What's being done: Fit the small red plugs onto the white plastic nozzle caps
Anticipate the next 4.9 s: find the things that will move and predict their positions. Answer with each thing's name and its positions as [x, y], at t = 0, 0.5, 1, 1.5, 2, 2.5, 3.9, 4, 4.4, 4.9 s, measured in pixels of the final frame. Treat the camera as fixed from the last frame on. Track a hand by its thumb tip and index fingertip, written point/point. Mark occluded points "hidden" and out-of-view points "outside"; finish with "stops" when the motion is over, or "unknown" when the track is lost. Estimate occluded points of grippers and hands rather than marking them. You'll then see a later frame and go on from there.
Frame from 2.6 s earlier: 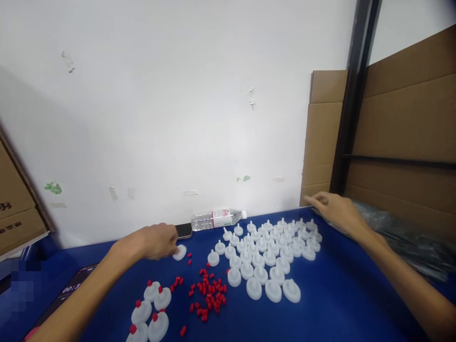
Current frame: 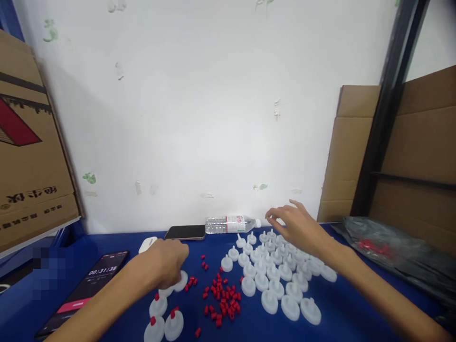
white plastic nozzle cap: [180, 280] [242, 273] [273, 235] hidden hidden hidden hidden hidden hidden hidden
white plastic nozzle cap: [165, 290] [165, 290] [165, 290] [165, 290] [171, 279] [231, 285] [277, 248] [278, 248] [277, 246] hidden
white plastic nozzle cap: [158, 306] [158, 306] [158, 306] [158, 306] [158, 306] [158, 306] hidden hidden [165, 308] [239, 301]
small red plug: [166, 277] [166, 277] hidden hidden hidden [222, 269] hidden hidden hidden hidden
small red plug: [157, 297] [157, 297] [157, 297] [157, 297] [157, 297] [157, 297] hidden hidden hidden [222, 286]
left hand: [174, 276]/[173, 279] [219, 278]/[232, 282] [208, 260]/[200, 278] [184, 245]/[177, 259] [177, 256]/[166, 273] [221, 274]/[213, 298] [200, 258]/[194, 273] [184, 254]/[175, 271] [168, 281]/[161, 296] [237, 284]/[223, 305]
right hand: [269, 218]/[267, 221] [230, 288]/[227, 263] [267, 237]/[270, 230] [260, 258]/[257, 259] [255, 301]/[264, 304] [229, 316]/[226, 274] [272, 243]/[270, 244] [273, 244]/[271, 246] [269, 241]/[266, 242] [230, 318]/[224, 268]

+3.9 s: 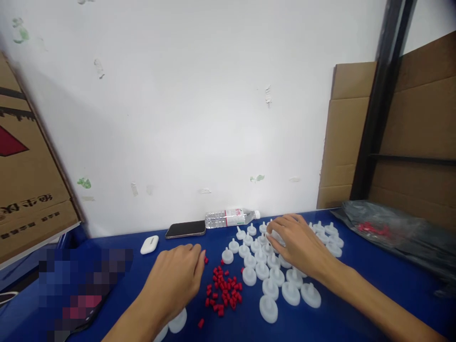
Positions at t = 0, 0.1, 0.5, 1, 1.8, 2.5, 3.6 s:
white plastic nozzle cap: hidden hidden [167, 303] [237, 291] [262, 229] hidden hidden
white plastic nozzle cap: [177, 320] [177, 320] [177, 320] [177, 320] [177, 320] [177, 320] [240, 295]
left hand: [199, 253]/[195, 268] [183, 250]/[176, 268] [169, 278]/[164, 292] [235, 276]/[223, 297] [219, 247]/[200, 279] [192, 263]/[183, 282] [234, 289]/[236, 311]
right hand: [271, 233]/[268, 235] [272, 235]/[270, 236] [267, 232]/[265, 233] [228, 309]/[220, 261] [260, 241]/[254, 231] [288, 233]/[295, 236] [231, 322]/[222, 275]

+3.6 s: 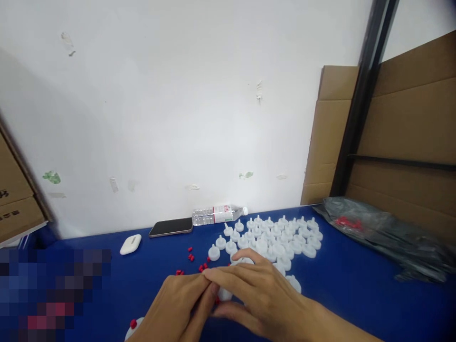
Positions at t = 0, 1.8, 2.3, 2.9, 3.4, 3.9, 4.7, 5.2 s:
white plastic nozzle cap: [225, 293] [275, 226] hidden hidden hidden hidden hidden hidden
white plastic nozzle cap: [135, 331] hidden [226, 323] [237, 279] [270, 219] hidden hidden hidden
right hand: [214, 322]/[206, 275] [262, 220]/[260, 224] [217, 316]/[219, 312] [235, 283]/[228, 270] [267, 220]/[260, 217] [269, 222]/[267, 224] [267, 222]/[267, 227] [279, 205]/[282, 214]

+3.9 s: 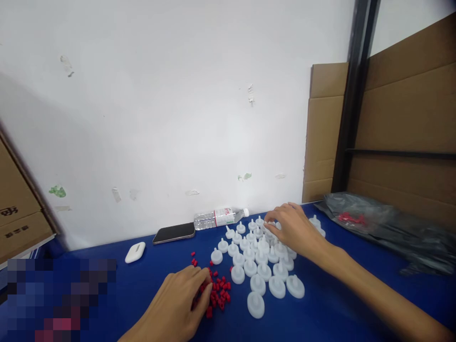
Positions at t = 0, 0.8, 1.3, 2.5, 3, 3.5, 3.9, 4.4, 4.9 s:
left hand: [208, 282]/[207, 298] [191, 253]/[194, 266] [175, 243]/[180, 251] [174, 245]/[176, 236] [183, 248]/[174, 229] [187, 254]/[177, 229] [188, 254]/[177, 232] [188, 255]/[176, 233] [176, 248]/[180, 245]
right hand: [268, 222]/[267, 225] [266, 223]/[267, 228] [277, 204]/[281, 213] [311, 212]/[313, 205] unknown

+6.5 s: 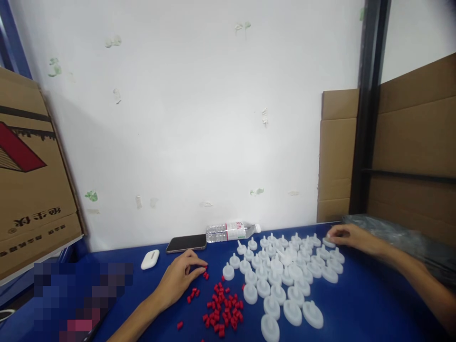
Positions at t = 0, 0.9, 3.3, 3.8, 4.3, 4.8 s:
white plastic nozzle cap: [329, 241] [302, 221] hidden hidden hidden [190, 269]
small red plug: [205, 267] [195, 254] hidden hidden hidden [188, 261]
left hand: [205, 267]/[208, 266] [196, 257]/[202, 255] unknown
right hand: [326, 238]/[329, 240] [292, 222]/[289, 219] unknown

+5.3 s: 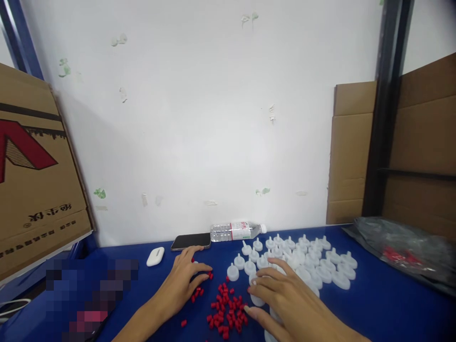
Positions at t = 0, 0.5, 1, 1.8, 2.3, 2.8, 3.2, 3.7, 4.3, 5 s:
white plastic nozzle cap: hidden [251, 287] [248, 299] [249, 299] [247, 307] [185, 274] hidden hidden hidden [178, 285]
white plastic nozzle cap: hidden hidden hidden hidden hidden hidden hidden [261, 293] [256, 289] [252, 299]
small red plug: [211, 276] [209, 259] [233, 292] [236, 299] hidden hidden hidden hidden hidden [177, 276]
small red plug: hidden [212, 276] [212, 276] [212, 276] [212, 276] [212, 276] [212, 276] [214, 272] [215, 266] hidden
left hand: [203, 272]/[212, 268] [209, 261]/[211, 262] [239, 293]/[234, 298] [237, 301]/[241, 299] [233, 308]/[237, 329] [186, 260]/[177, 278] [196, 261]/[196, 266] [212, 276]/[215, 280] [215, 271]/[222, 265] [234, 302]/[246, 309]
right hand: [251, 306]/[249, 304] [261, 300]/[245, 303] [265, 315]/[240, 315] [266, 314]/[257, 326] [263, 321]/outside [262, 283]/[256, 282] [258, 292]/[250, 282] [256, 298]/[252, 292] [261, 297]/[253, 295] [256, 307]/[261, 317]

